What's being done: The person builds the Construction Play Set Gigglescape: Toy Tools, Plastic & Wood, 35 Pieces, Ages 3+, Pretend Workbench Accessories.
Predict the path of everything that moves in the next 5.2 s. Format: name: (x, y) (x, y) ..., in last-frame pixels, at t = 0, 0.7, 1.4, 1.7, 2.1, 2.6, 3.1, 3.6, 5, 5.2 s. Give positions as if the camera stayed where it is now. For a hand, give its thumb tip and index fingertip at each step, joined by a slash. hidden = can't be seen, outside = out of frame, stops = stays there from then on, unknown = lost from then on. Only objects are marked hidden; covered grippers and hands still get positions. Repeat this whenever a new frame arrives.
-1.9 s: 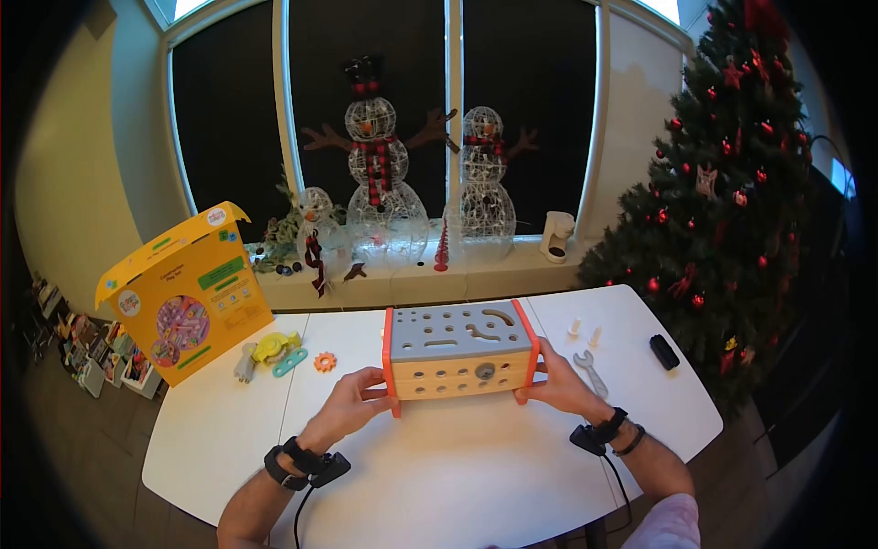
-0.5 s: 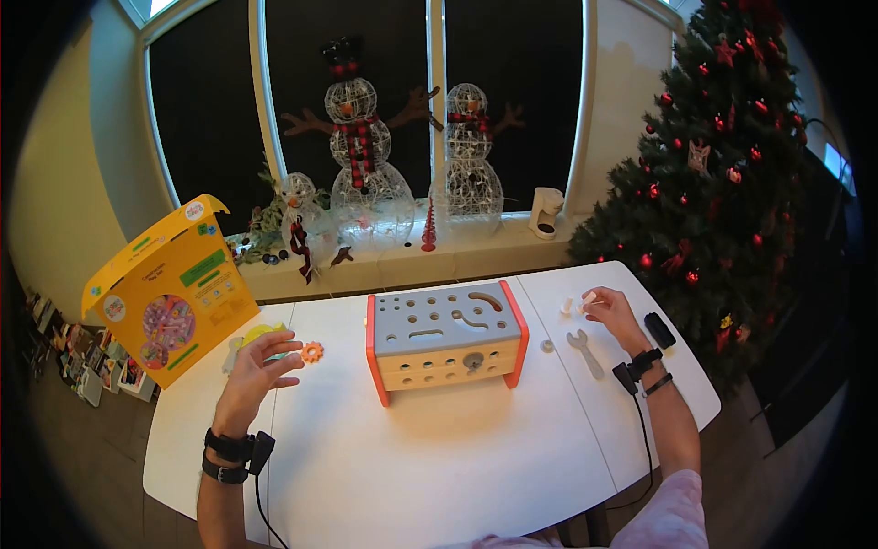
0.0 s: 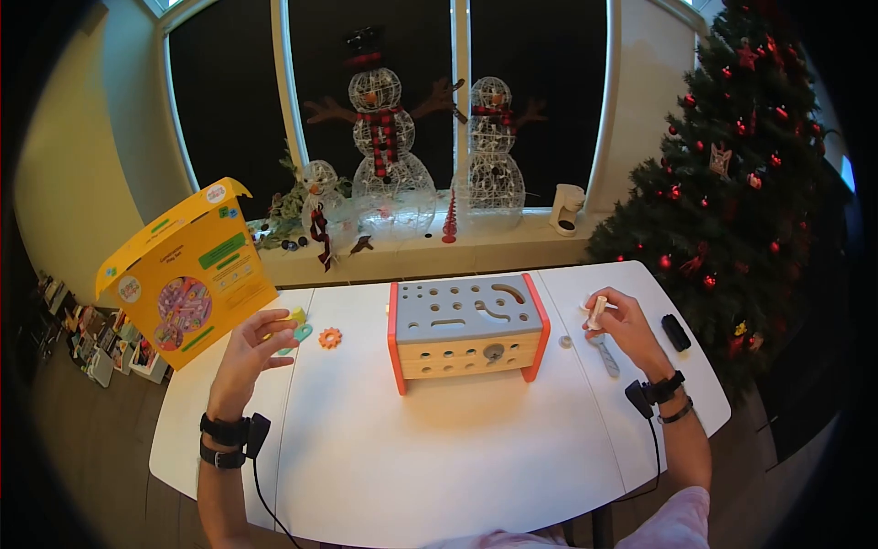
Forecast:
orange gear: (331, 338) (331, 337) (354, 364) (417, 367) (440, 362) (450, 358) stops
white toy bolt: (597, 312) (572, 347) (530, 372) (501, 380) (465, 384) (455, 371) (449, 372) stops
left hand: (290, 328)/(287, 312) (328, 341)/(319, 325) (345, 360)/(344, 348) (401, 368)/(403, 357) (426, 364)/(427, 354) (431, 358)/(430, 345) (424, 333)/(421, 305) stops
right hand: (597, 313)/(586, 306) (571, 351)/(564, 339) (533, 378)/(534, 365) (514, 386)/(507, 371) (475, 396)/(470, 380) (455, 381)/(457, 370) (451, 375)/(449, 331) (445, 370)/(446, 327) (550, 298)/(556, 294) (573, 286)/(571, 281)

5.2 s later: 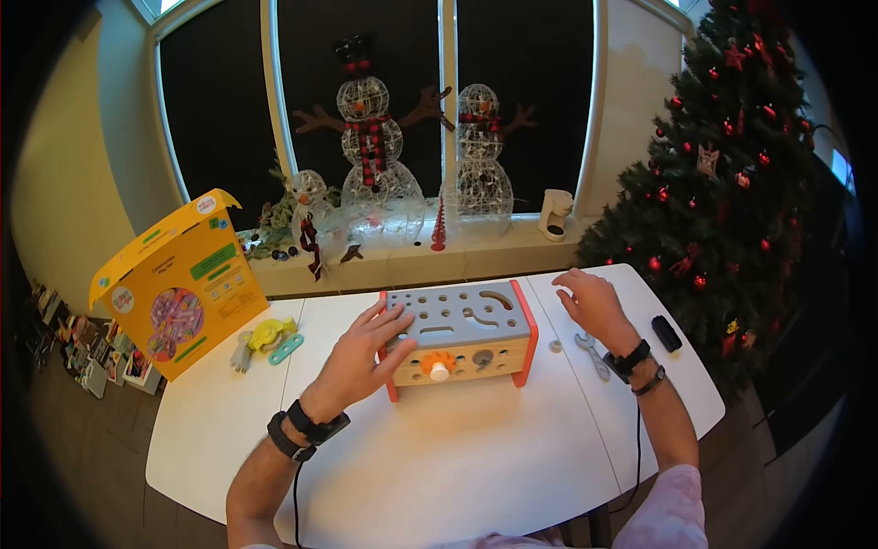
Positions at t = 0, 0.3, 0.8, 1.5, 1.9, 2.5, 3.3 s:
white toy bolt: hidden hidden (569, 284) (513, 306) stops
right hand: (561, 291)/(559, 286) (578, 302)/(572, 298) (571, 292)/(568, 285) (511, 313)/(509, 295) (507, 318)/(511, 295) (512, 321)/(507, 301) (514, 322)/(504, 292)

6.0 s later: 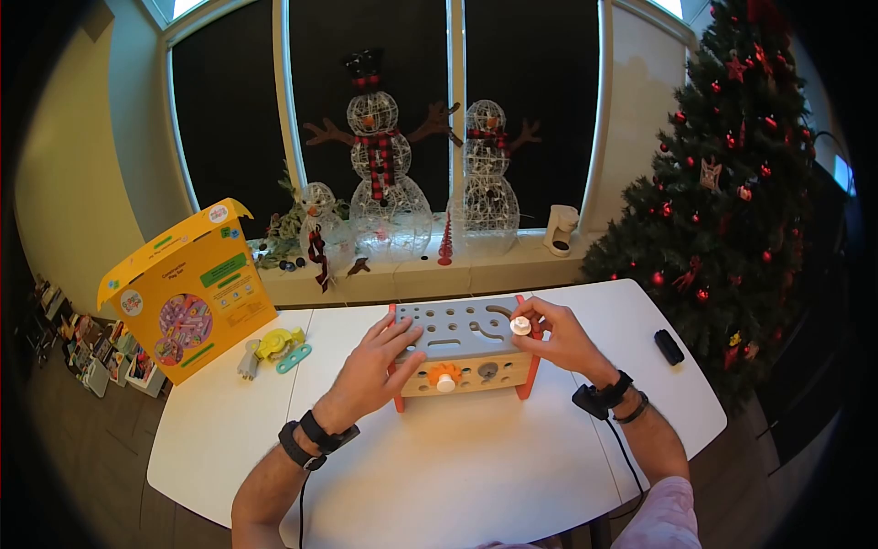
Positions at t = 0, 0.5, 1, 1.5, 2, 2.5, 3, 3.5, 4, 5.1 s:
yellow toy circular saw: (276, 344) (276, 344) (276, 344) (276, 344) (276, 344) (276, 344) (276, 344) (276, 344) hidden (276, 309)
right hand: (519, 335)/(513, 316) (517, 336)/(514, 316) (516, 333)/(519, 319) (517, 333)/(520, 317) (517, 334)/(517, 317) (520, 348)/(519, 311) (520, 364)/(517, 313) (521, 366)/(517, 316) (521, 369)/(518, 317) (517, 373)/(516, 320)

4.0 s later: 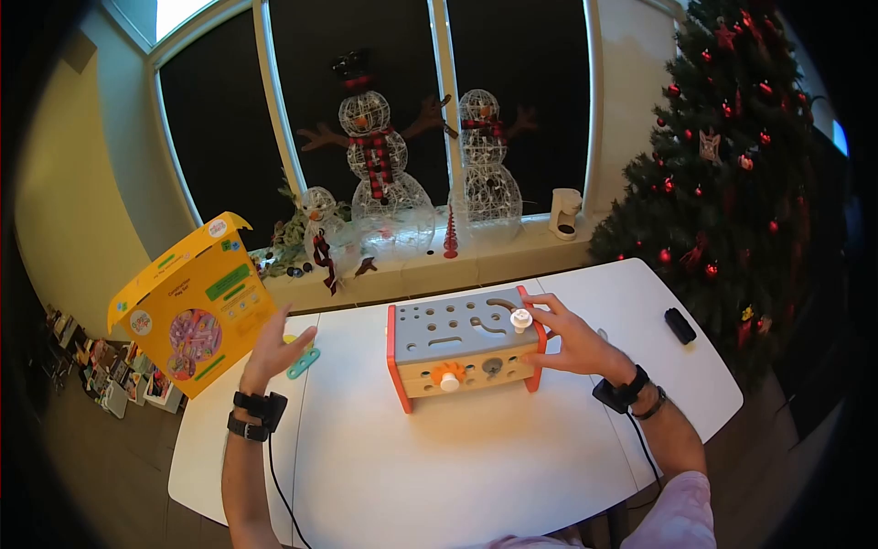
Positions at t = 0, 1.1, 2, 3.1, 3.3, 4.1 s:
yellow toy circular saw: hidden (282, 316) (400, 286) (398, 290) stops
left hand: (313, 333)/(290, 304) (261, 337)/(255, 332) (401, 303)/(401, 278) (400, 306)/(404, 275) (402, 309)/(406, 279) (406, 313)/(406, 282)

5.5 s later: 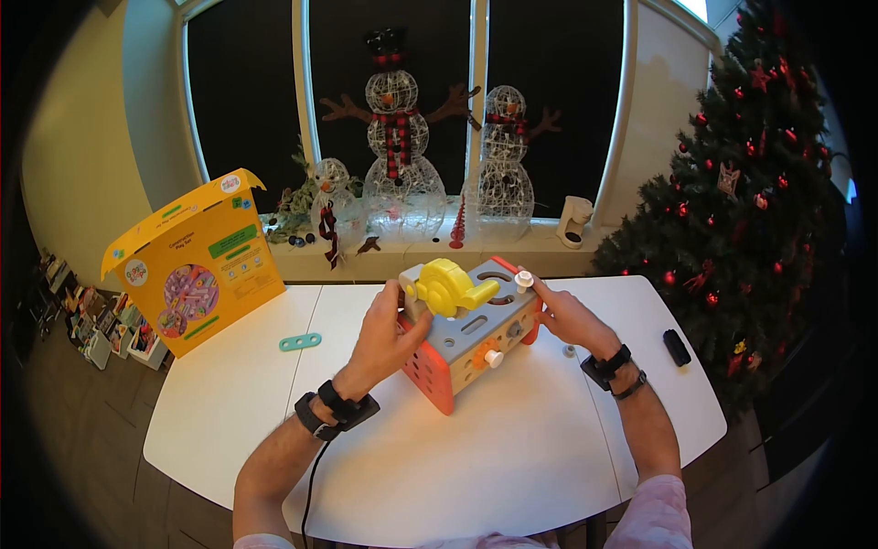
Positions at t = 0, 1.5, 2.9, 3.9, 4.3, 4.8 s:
teal three-hole strip: (300, 342) (383, 346) (453, 343) stops
left hand: (425, 311)/(414, 286) (376, 359)/(382, 340) (441, 359)/(452, 330) (441, 360)/(446, 328) stops
right hand: (540, 315)/(528, 264) (531, 345)/(526, 329) (479, 357)/(481, 330) stops

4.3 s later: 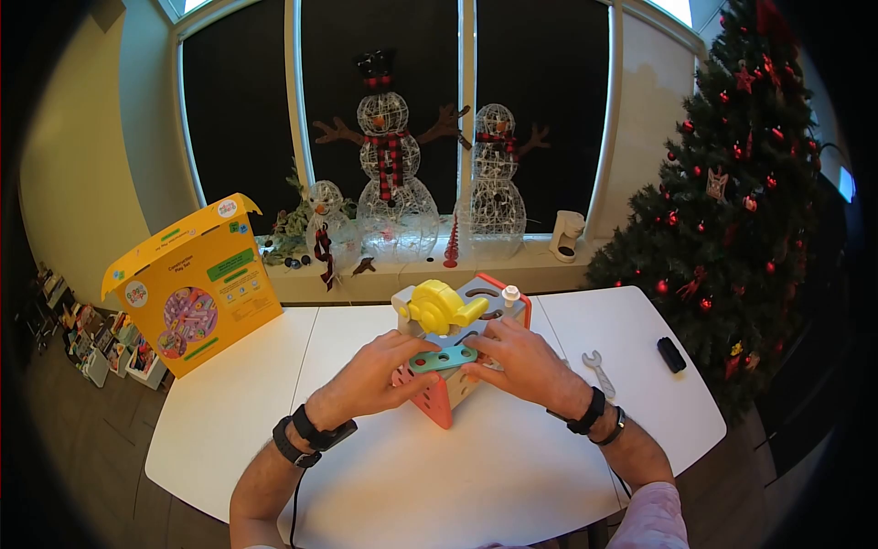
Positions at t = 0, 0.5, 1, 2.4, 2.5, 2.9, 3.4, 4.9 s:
small gray nut: hidden hidden hidden (510, 387) (493, 396) (476, 397) stops
gray toy wrench: (599, 372) (599, 372) (599, 372) (599, 372) (599, 372) (599, 372) (610, 389) (517, 378)
left hand: (434, 379)/(437, 349) (434, 378)/(435, 351) (434, 379)/(438, 342) (406, 388)/(408, 370) (410, 402)/(409, 389) (424, 438)/(420, 426) (424, 442)/(420, 430) (425, 445)/(423, 431)
right hand: (469, 367)/(472, 345) (469, 369)/(472, 342) (471, 372)/(471, 334) (522, 405)/(515, 391) (507, 417)/(495, 398) (514, 405)/(498, 386) (594, 362)/(578, 355) (531, 399)/(521, 387)

